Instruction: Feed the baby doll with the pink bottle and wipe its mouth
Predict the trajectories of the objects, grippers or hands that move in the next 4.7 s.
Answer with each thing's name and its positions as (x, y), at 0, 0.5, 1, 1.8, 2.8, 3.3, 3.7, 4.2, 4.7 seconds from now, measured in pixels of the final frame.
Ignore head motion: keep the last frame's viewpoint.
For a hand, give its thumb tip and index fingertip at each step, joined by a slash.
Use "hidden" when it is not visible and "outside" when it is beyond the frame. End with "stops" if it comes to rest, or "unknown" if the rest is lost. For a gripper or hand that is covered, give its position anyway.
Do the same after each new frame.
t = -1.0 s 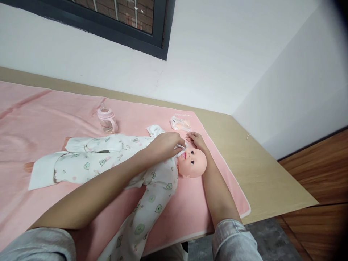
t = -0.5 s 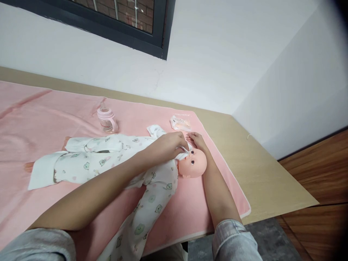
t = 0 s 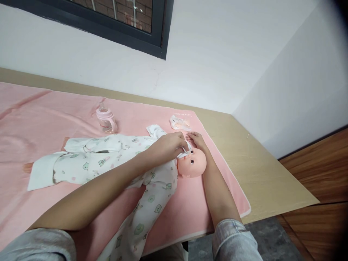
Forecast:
left hand: (180, 149)/(187, 154) (180, 147)/(186, 153) (177, 148)/(183, 150) (177, 154)/(178, 159) (178, 149)/(181, 152) (178, 148)/(183, 150) (179, 148)/(186, 153) (179, 150)/(188, 156) (181, 148)/(186, 152)

